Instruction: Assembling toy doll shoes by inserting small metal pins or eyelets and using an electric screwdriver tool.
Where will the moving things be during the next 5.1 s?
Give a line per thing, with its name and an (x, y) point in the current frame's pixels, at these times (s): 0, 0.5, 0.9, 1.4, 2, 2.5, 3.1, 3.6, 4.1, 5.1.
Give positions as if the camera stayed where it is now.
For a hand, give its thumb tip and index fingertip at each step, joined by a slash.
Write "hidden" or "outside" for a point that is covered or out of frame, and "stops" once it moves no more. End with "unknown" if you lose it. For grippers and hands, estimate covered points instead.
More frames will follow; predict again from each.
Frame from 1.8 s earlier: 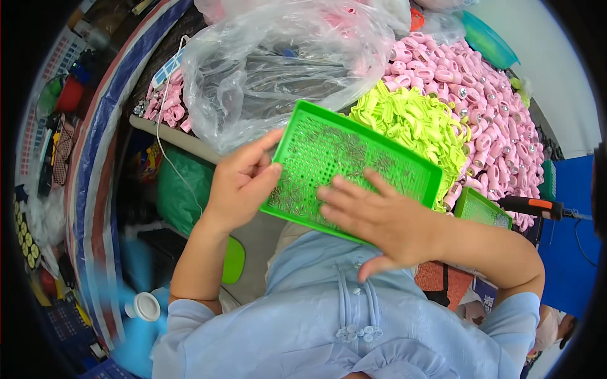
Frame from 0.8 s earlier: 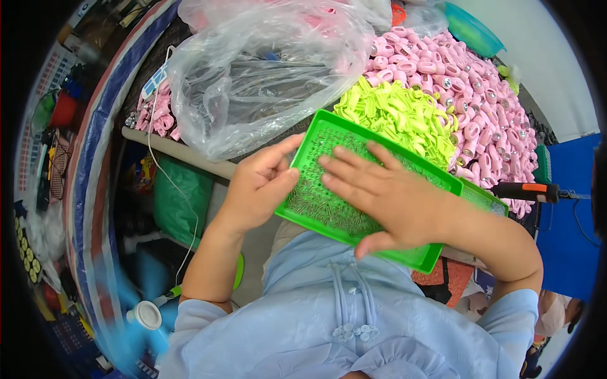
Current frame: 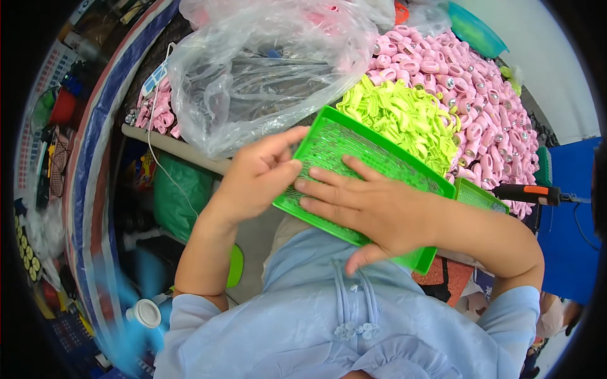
green perforated tray with metal pins: (363, 188) (340, 173) (367, 174) (361, 166) (364, 165) (356, 163) (370, 155) (368, 169) (372, 168) (365, 187)
left hand: (291, 167)/(301, 131) (272, 161)/(279, 123) (282, 161)/(284, 124) (280, 159)/(278, 125) (288, 162)/(289, 126) (270, 161)/(268, 127) (275, 138)/(274, 105) (350, 221)/(392, 185) (384, 221)/(415, 184) (376, 239)/(420, 208)
right hand: (352, 279)/(311, 205) (366, 278)/(331, 208) (355, 262)/(324, 179) (370, 243)/(367, 150) (368, 270)/(336, 189) (423, 147)/(424, 137) (441, 167)/(438, 145) (439, 176)/(437, 148) (435, 175)/(434, 148) (432, 177)/(428, 147)

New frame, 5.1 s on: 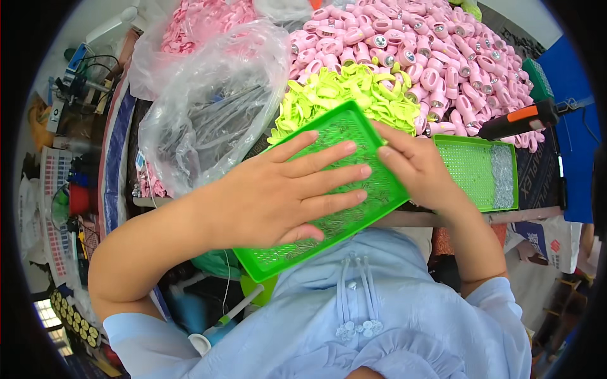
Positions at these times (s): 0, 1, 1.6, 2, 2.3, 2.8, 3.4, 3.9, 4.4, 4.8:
green perforated tray with metal pins: (311, 189) (303, 179) (301, 173) (302, 179) (312, 176) (309, 171) (340, 140) (321, 154) (311, 154) (313, 187)
left hand: (321, 241)/(363, 194) (340, 215)/(368, 163) (338, 216)/(367, 169) (335, 219)/(366, 175) (317, 231)/(344, 176) (323, 215)/(346, 162) (274, 225)/(302, 188) (234, 146)/(228, 137) (240, 186)/(222, 158) (237, 199)/(227, 164)
right hand: (382, 152)/(368, 122) (372, 145)/(362, 121) (369, 141)/(360, 115) (370, 143)/(359, 116) (382, 141)/(370, 113) (377, 141)/(368, 112) (416, 119)/(409, 97) (406, 122)/(399, 100) (387, 125)/(382, 98) (394, 192)/(382, 195)

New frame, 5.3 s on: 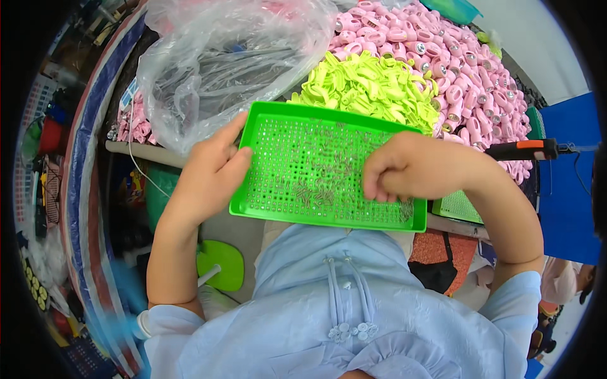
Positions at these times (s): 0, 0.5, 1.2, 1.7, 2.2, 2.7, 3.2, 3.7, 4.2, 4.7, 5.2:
green perforated tray with metal pins: (332, 166) (347, 159) (347, 150) (349, 149) (334, 146) (346, 146) (326, 142) (350, 157) (344, 154) (366, 166) (341, 163)
left hand: (251, 155)/(255, 114) (256, 143)/(256, 98) (252, 139)/(251, 102) (254, 137)/(253, 102) (249, 136)/(248, 98) (257, 140)/(257, 99) (244, 134)/(243, 93) (258, 137)/(262, 98) (257, 138)/(258, 101) (280, 137)/(286, 100) (272, 140)/(280, 105)
right hand: (380, 184)/(366, 194) (349, 151)/(336, 148) (407, 159)/(390, 127) (367, 161)/(355, 148) (356, 167)/(343, 139) (351, 182)/(325, 140) (348, 189)/(320, 148) (343, 206)/(303, 178) (394, 139)/(379, 128) (390, 201)/(384, 192) (371, 197)/(362, 187)

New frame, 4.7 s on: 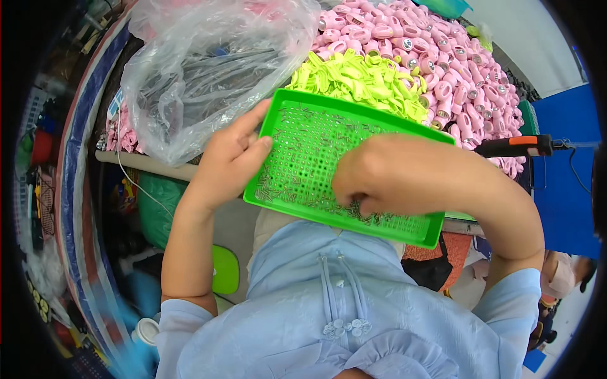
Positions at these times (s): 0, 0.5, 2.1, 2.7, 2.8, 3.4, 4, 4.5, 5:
green perforated tray with metal pins: (349, 168) (324, 167) (331, 153) (338, 164) (324, 153) (354, 160) (293, 142) (301, 137) (294, 161)
left hand: (261, 143)/(265, 105) (253, 147)/(260, 111) (231, 139)/(226, 103) (247, 145)/(243, 106) (246, 144)/(243, 106) (279, 161)/(264, 118) (192, 119)/(190, 77) (197, 108)/(204, 59) (215, 132)/(218, 92)
right hand: (374, 203)/(367, 195) (355, 200)/(345, 190) (419, 139)/(417, 121) (460, 147)/(456, 138) (460, 150)/(456, 140) (325, 200)/(372, 127) (450, 152)/(442, 136) (425, 167)/(419, 154) (453, 168)/(447, 156)

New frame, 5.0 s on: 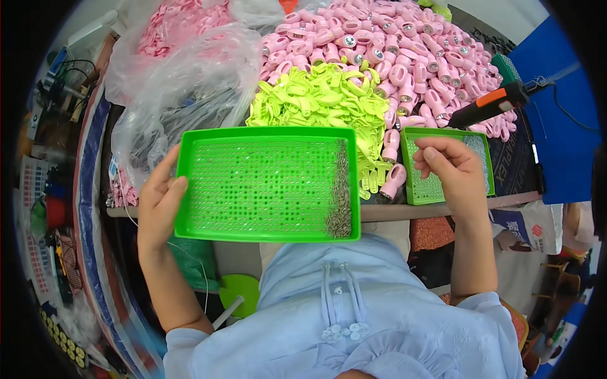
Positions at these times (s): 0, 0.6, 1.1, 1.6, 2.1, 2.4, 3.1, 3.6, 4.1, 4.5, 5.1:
green perforated tray with metal pins: (268, 185) (321, 179) (317, 176) (318, 179) (335, 172) (334, 172) (321, 172) (315, 179) (314, 186) (305, 185) (305, 173)
left hand: (194, 176)/(190, 141) (242, 186)/(231, 151) (229, 196)/(214, 167) (282, 141)/(290, 121) (295, 162)/(288, 140) (293, 163)/(287, 143) (280, 163)/(274, 141) (274, 161)/(273, 143) (273, 159)/(275, 142) (267, 155)/(269, 139) (264, 149)/(272, 136)
right hand: (425, 153)/(417, 142) (405, 188)/(405, 151) (406, 155)/(402, 126) (376, 118)/(367, 90) (317, 185)/(332, 115) (320, 206)/(323, 135) (318, 221)/(305, 150) (350, 153)/(329, 127) (332, 155)/(317, 148) (314, 156)/(313, 156) (322, 129)/(317, 121)

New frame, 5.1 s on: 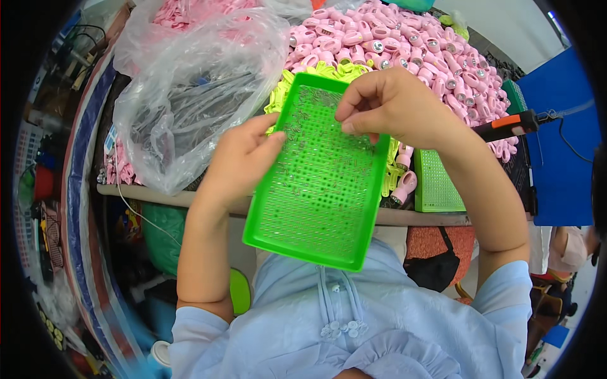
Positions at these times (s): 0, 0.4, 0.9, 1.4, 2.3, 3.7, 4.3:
green perforated tray with metal pins: (322, 171) (321, 188) (313, 153) (284, 164) (279, 181) (292, 168) (305, 171)
left hand: (283, 141)/(290, 129) (284, 148)/(295, 127) (166, 141)/(185, 104) (172, 220)/(189, 154) unknown
right hand: (350, 128)/(345, 120) (364, 114)/(366, 102) (386, 108)/(395, 113) (377, 138)/(379, 122) (359, 167)/(357, 142) (375, 169)/(378, 139) (390, 164)/(394, 135)

